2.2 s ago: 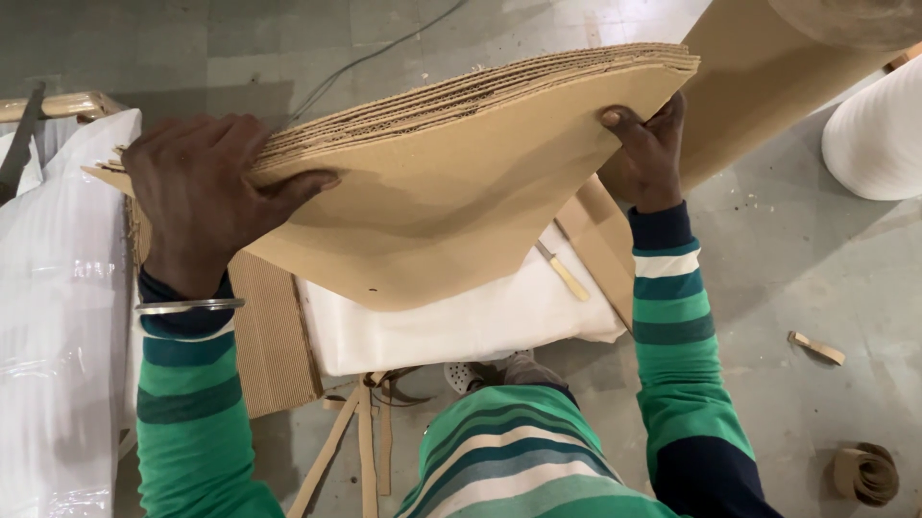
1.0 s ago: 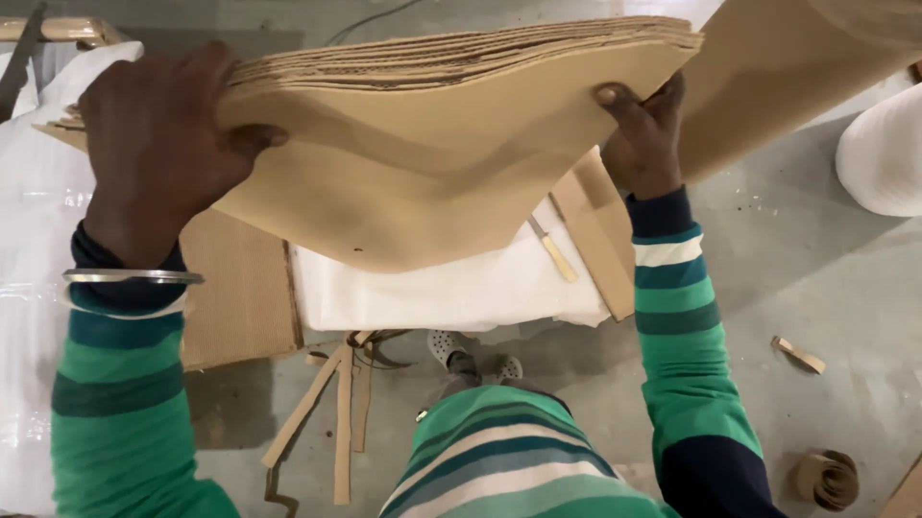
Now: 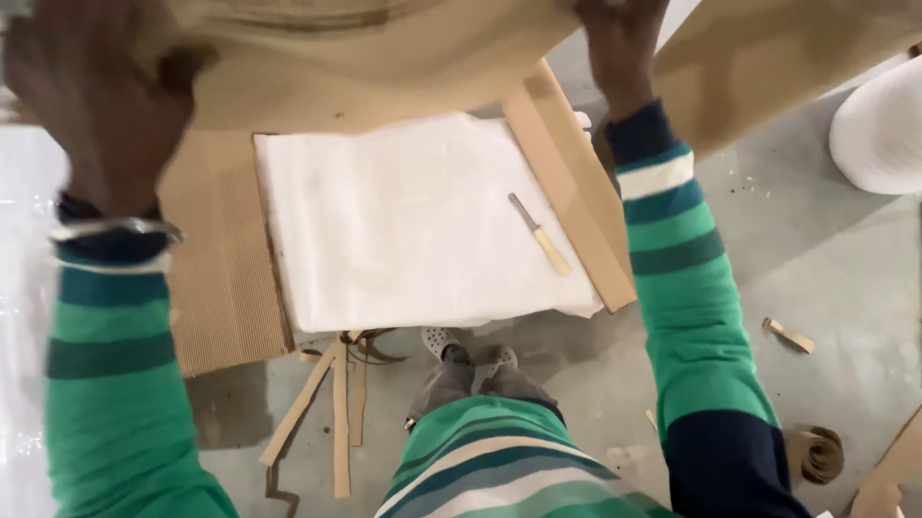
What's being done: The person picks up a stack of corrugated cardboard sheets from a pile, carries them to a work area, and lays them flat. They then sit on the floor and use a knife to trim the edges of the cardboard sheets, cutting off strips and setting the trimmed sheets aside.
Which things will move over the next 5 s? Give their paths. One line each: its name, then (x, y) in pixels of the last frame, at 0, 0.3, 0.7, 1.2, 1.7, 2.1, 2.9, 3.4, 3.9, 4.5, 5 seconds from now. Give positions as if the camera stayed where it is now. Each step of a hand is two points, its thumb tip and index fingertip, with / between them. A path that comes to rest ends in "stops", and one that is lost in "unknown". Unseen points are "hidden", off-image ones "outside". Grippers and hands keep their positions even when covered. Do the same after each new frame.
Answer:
stack of corrugated cardboard sheets: (360, 50) (421, 170) (427, 204) (426, 230) (410, 234) stops
creased corrugated cardboard sheet: (566, 173) (566, 173) (566, 173) (566, 173) (566, 173) (570, 153) (594, 144) (494, 120) (411, 155) (406, 167) (406, 168)
left hand: (200, 70)/(142, 16) (296, 230)/(301, 233) (376, 344)/(390, 317) (403, 350)/(412, 333) (413, 353)/(412, 330) (419, 357)/(412, 329) (419, 359)/(413, 330) (423, 344)/(411, 328) (443, 291)/(431, 275) (410, 277)/(430, 275) (417, 274)/(431, 273)

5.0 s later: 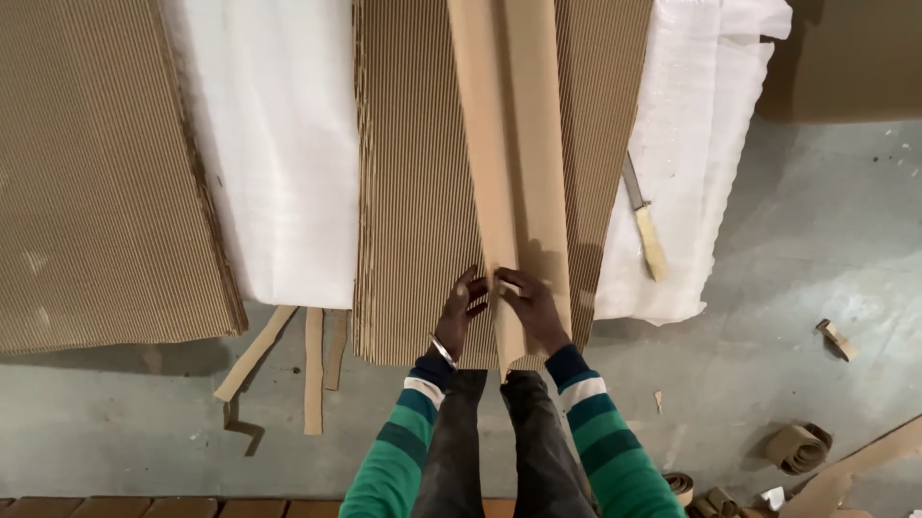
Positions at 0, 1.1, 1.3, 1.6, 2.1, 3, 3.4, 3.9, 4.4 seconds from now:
creased corrugated cardboard sheet: (513, 158) (529, 171) (509, 168) (500, 168) (504, 166) (500, 165) (503, 164) (501, 166) (502, 171)
left hand: (459, 287)/(474, 268) (433, 277)/(437, 282) (394, 275)/(380, 273) (384, 270)/(370, 269) (384, 270)/(370, 270) (390, 277)/(371, 281) stops
right hand: (500, 289)/(500, 271) (603, 290)/(599, 283) (619, 276)/(617, 275) (587, 268)/(589, 268) (583, 263)/(591, 271) (589, 260)/(598, 267) stops

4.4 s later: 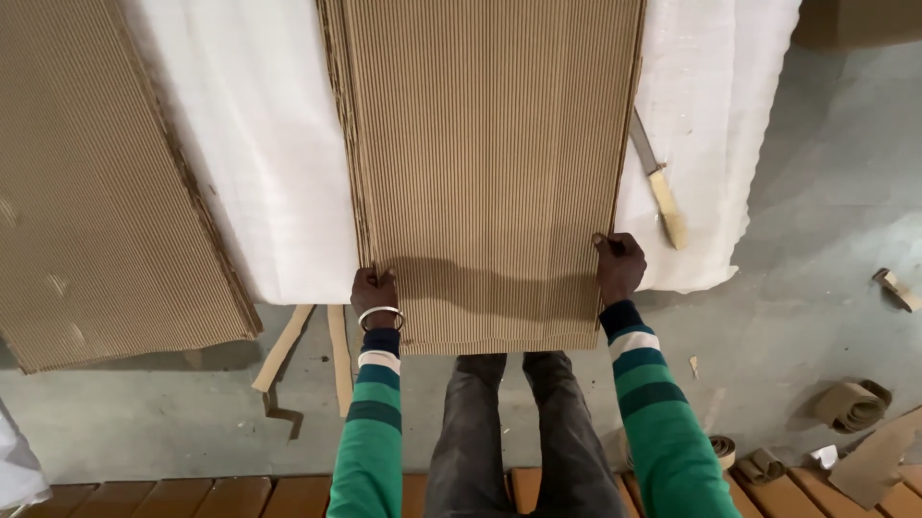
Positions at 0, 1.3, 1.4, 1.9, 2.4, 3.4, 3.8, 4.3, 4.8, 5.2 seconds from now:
creased corrugated cardboard sheet: (493, 151) (474, 132) (472, 133) (476, 137) (472, 132) (448, 103) (430, 97) (424, 123) (426, 133) (441, 111)
left hand: (393, 270)/(376, 276) (393, 265)/(376, 278) (393, 265)/(375, 278) (396, 266)/(378, 278) (395, 269)/(373, 265) (503, 256)/(452, 210) (436, 233)/(393, 210) (392, 228)/(340, 227) (401, 231)/(339, 235) (421, 230)/(354, 235)
right hand: (595, 236)/(608, 242) (608, 232)/(616, 237) (609, 232)/(616, 237) (610, 233)/(619, 239) (608, 232)/(629, 223) (616, 242)/(634, 220) (625, 244)/(657, 217) (621, 250)/(637, 223) (624, 259)/(637, 252) (624, 257)/(635, 254)

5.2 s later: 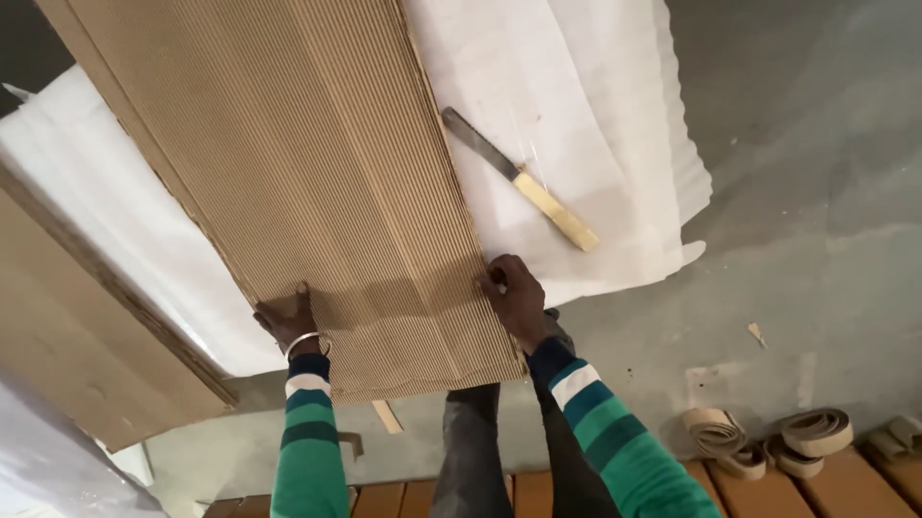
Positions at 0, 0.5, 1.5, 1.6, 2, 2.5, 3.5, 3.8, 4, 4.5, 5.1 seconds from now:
creased corrugated cardboard sheet: (310, 158) (309, 165) (334, 186) (336, 188) (346, 191) (348, 208) (339, 208) (320, 192) stops
left hand: (307, 287)/(254, 306) (308, 288)/(254, 306) (309, 288)/(256, 306) (310, 287)/(256, 305) (313, 286)/(259, 305) (317, 292)/(258, 305) (385, 314)/(304, 301) (383, 314)/(302, 301) (380, 314)/(299, 303) (381, 273)/(302, 233) (383, 269)/(320, 210)
right hand: (481, 280)/(494, 273) (479, 283)/(493, 274) (472, 283)/(487, 273) (471, 283)/(486, 272) (470, 282)/(484, 273) (464, 281)/(480, 273) (469, 280)/(483, 273) (441, 277)/(456, 241) (376, 269)/(345, 208) (377, 250)/(334, 189) (377, 251)/(337, 187)

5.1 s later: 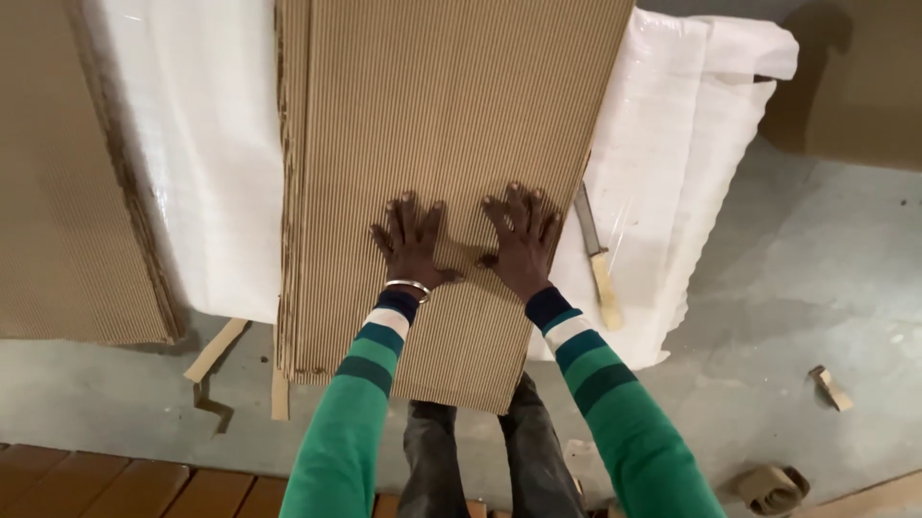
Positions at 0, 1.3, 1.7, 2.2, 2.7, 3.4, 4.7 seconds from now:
knife with cream handle: (596, 255) (596, 255) (596, 255) (596, 255) (596, 255) (596, 255) (361, 211)
left hand: (464, 280)/(435, 203) (411, 336)/(359, 318) (398, 350)/(352, 329) (346, 348)/(294, 340) (353, 352)/(301, 335) (425, 337)/(365, 299) (419, 343)/(362, 301)
right hand: (477, 264)/(486, 199) (473, 271)/(485, 197) (475, 268)/(485, 194) (479, 267)/(488, 194) (473, 271)/(485, 197) (481, 263)/(490, 194) (368, 286)/(371, 257)

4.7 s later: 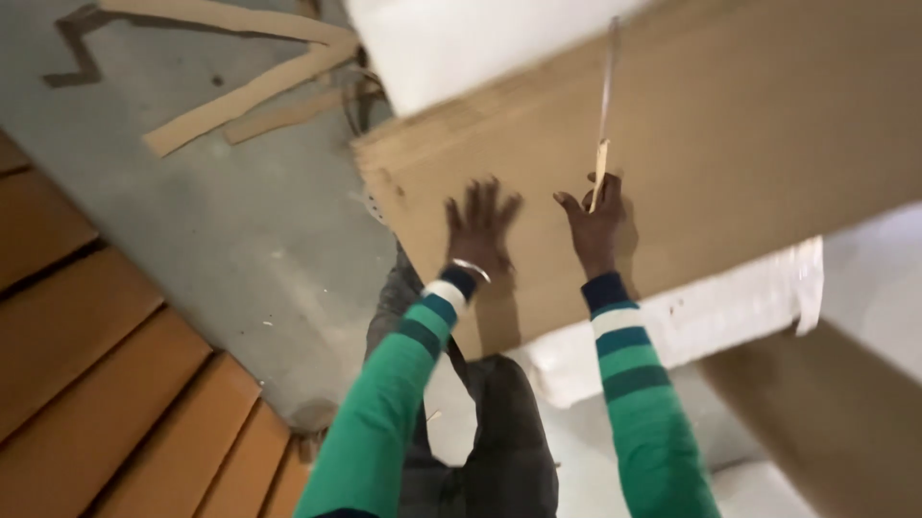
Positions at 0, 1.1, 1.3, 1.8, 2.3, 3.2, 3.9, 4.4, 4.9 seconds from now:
knife with cream handle: (604, 137) (574, 93) (572, 98) (374, 151) (376, 153) (386, 158) (409, 189) (428, 208) (430, 219)
left hand: (511, 268)/(514, 193) (466, 195)/(444, 157) (444, 187)/(446, 172) (365, 146)/(370, 151) (352, 148)/(357, 147) (355, 145)/(365, 145) (353, 161)/(368, 174) (360, 157)/(371, 161) (368, 165)/(377, 169)
right hand: (561, 198)/(596, 184) (529, 166)/(569, 151) (541, 155)/(565, 151) (397, 193)/(399, 175) (396, 192)/(404, 160) (405, 187)/(418, 170) (409, 197)/(424, 186) (430, 215)/(442, 202) (438, 237)/(450, 225)

